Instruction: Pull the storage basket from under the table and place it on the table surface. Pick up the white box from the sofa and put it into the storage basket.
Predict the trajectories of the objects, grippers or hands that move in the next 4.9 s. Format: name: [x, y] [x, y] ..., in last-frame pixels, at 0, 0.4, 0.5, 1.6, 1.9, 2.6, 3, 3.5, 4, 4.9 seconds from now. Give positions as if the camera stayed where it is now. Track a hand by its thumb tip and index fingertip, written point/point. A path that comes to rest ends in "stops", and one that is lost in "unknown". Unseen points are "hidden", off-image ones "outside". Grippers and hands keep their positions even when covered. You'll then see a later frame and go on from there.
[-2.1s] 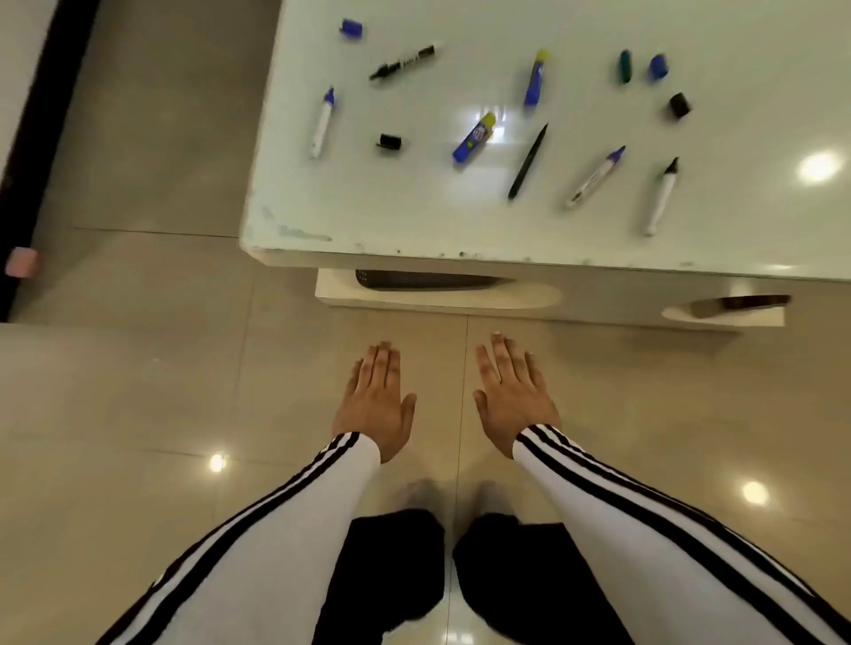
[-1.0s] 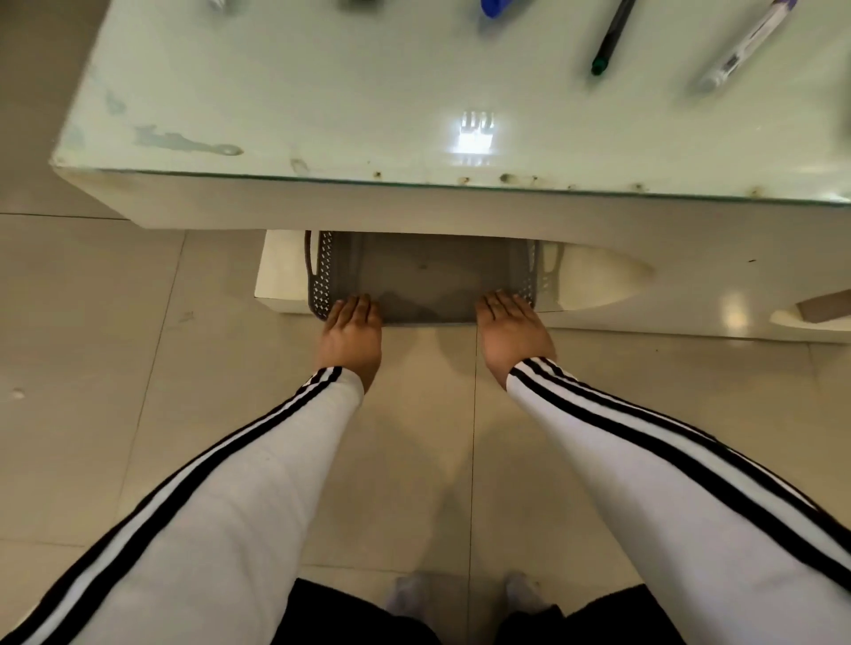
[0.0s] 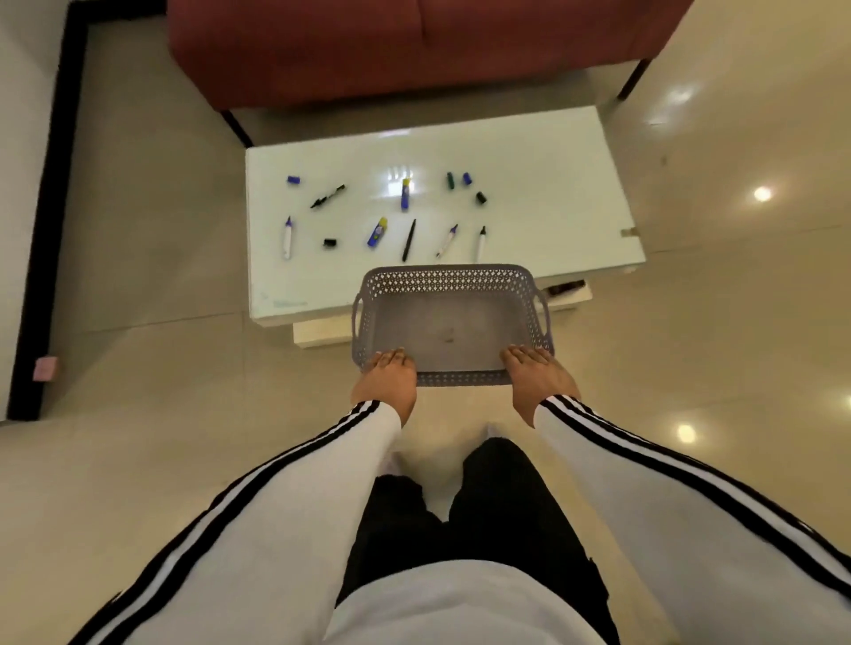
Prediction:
gray perforated storage basket: [452, 324] [590, 220] [602, 199] [559, 212] stops
left hand: [393, 374]/[406, 348] [536, 278]/[542, 261] [556, 259]/[559, 250] [560, 244]/[543, 221] [497, 279]/[476, 248] [160, 376]/[122, 354] [26, 285]/outside outside [60, 3]/outside outside
right hand: [525, 381]/[503, 344] [659, 272]/[635, 249] [669, 249]/[646, 230] [608, 231]/[602, 211] [531, 267]/[531, 236] [220, 349]/[212, 310] [87, 265]/[86, 234] [45, 126]/[60, 101] [116, 19]/[141, 2] outside

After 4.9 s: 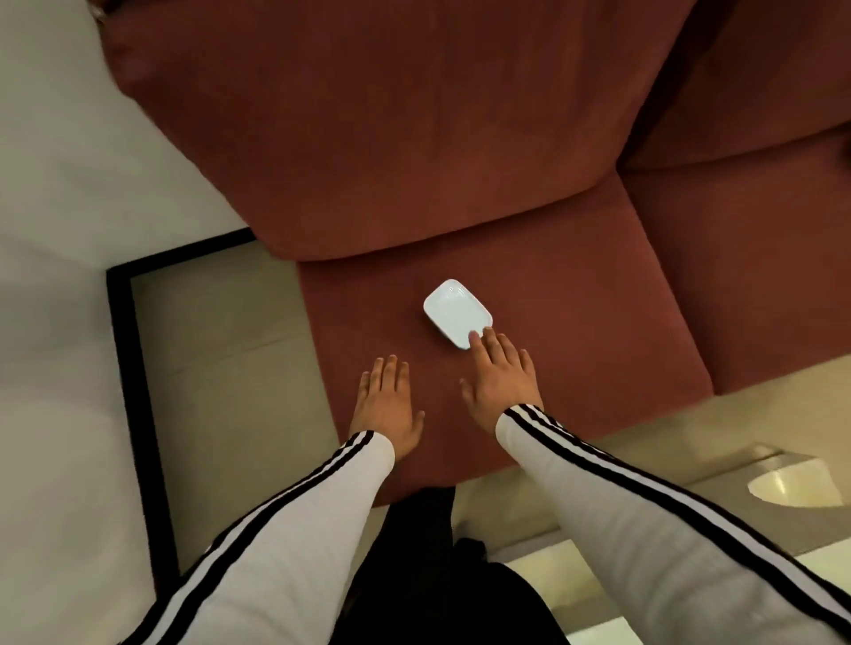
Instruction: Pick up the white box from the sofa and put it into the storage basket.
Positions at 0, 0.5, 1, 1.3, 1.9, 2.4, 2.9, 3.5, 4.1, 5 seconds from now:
teal box with white lid: [456, 313] [447, 310] [528, 386] outside outside outside outside outside outside outside
left hand: [421, 409]/[401, 362] [407, 378]/[399, 316] [469, 419]/[481, 356] [535, 614]/[585, 566] outside outside outside outside outside outside
right hand: [465, 378]/[477, 331] [445, 343]/[449, 285] [509, 423]/[547, 356] outside outside outside outside outside outside outside

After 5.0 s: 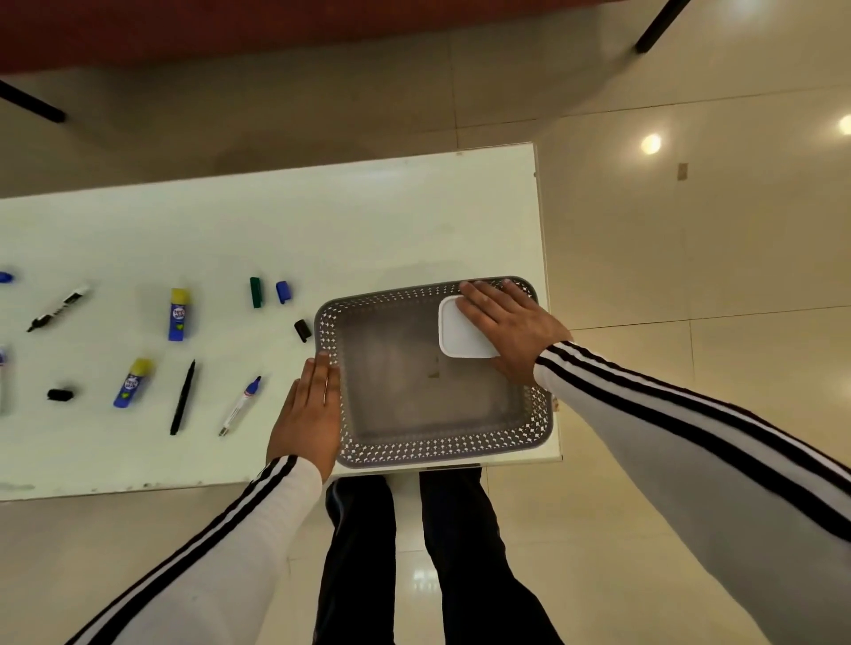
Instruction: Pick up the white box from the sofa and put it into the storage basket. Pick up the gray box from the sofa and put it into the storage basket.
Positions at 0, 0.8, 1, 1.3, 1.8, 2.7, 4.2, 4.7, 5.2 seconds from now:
left hand: [328, 421]/[325, 359] [308, 476]/[265, 411] [207, 574]/[143, 506] outside outside outside outside outside outside
right hand: [492, 348]/[464, 293] [440, 445]/[432, 362] [333, 554]/[320, 463] outside/[31, 633] outside outside outside outside outside

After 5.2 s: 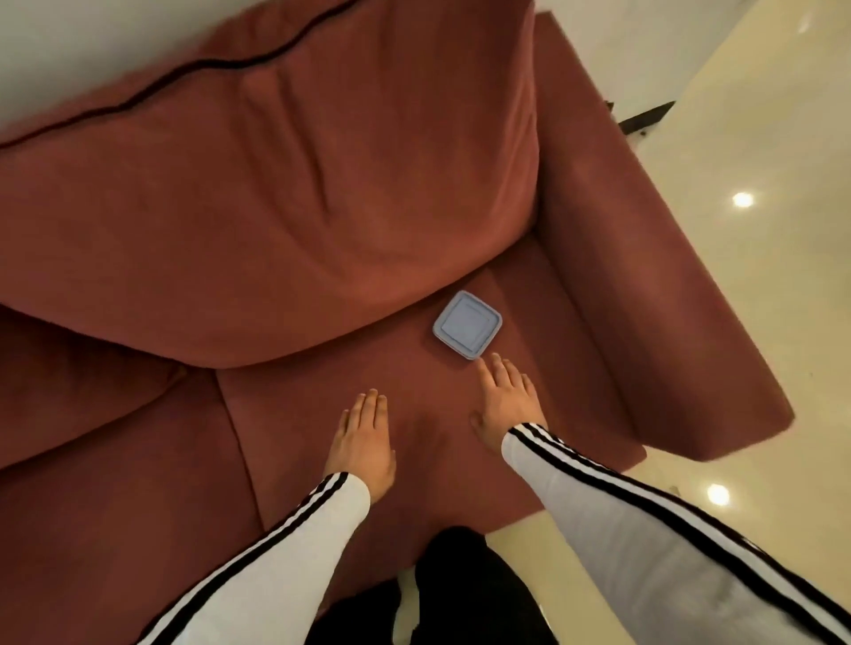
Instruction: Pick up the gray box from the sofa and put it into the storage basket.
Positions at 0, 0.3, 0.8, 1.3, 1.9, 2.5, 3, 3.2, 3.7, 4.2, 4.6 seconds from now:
square gray box: [467, 324] [459, 322] [441, 348] [201, 644] outside outside outside outside outside outside outside
left hand: [394, 444]/[378, 393] [409, 410]/[388, 354] [385, 436]/[363, 373] outside outside outside outside outside outside outside outside
right hand: [474, 411]/[482, 354] [449, 354]/[463, 286] [432, 386]/[441, 313] outside/[171, 608] outside outside outside outside outside outside outside

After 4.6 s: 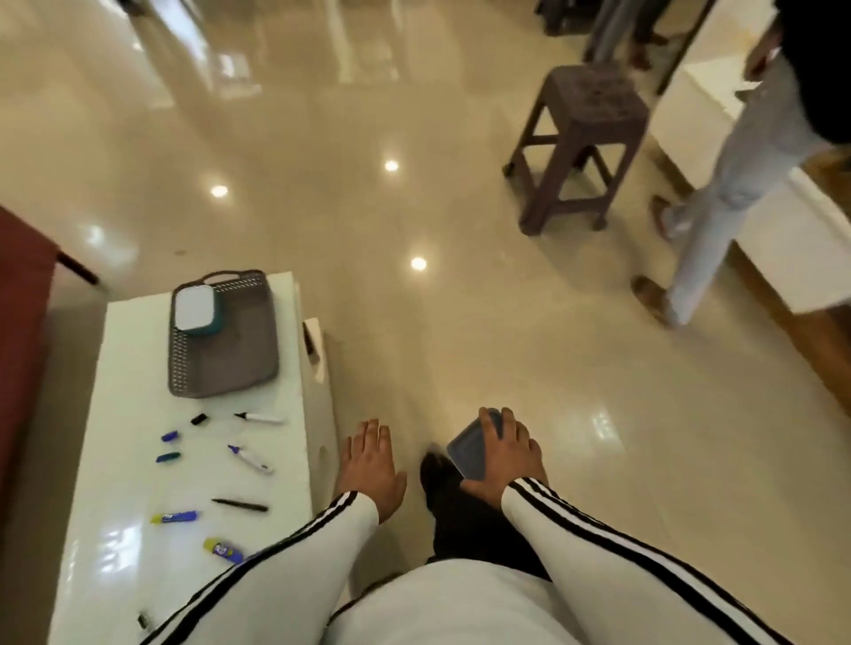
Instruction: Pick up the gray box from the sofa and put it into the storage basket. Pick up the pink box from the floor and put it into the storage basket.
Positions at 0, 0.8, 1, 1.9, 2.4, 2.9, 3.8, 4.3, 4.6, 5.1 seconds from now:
square gray box: [479, 446] [261, 268] [235, 281] [246, 298] stops
left hand: [404, 466]/[383, 423] [246, 328]/[207, 334] [236, 333]/[196, 347] [279, 329]/[249, 343] [275, 318]/[240, 335] [296, 368]/[257, 403] outside outside outside outside
right hand: [459, 483]/[485, 405] [276, 287]/[237, 252] [258, 286]/[206, 275] [270, 288]/[226, 312] [272, 287]/[240, 301] [303, 340]/[263, 355] outside outside outside outside

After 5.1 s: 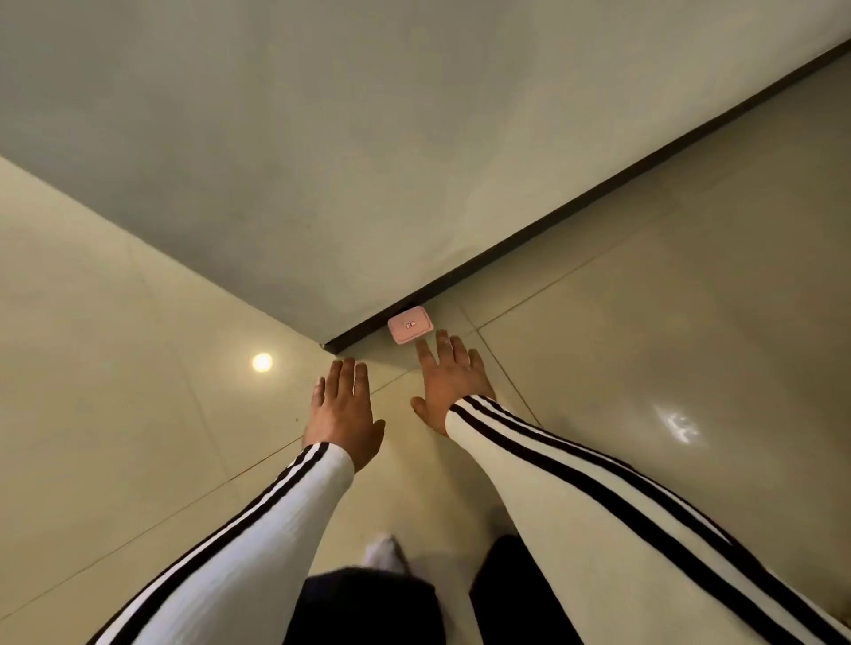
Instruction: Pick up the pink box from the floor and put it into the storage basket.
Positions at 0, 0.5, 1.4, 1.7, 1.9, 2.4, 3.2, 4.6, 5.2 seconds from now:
right hand: [411, 396]/[423, 335] [392, 343]/[423, 304] unknown

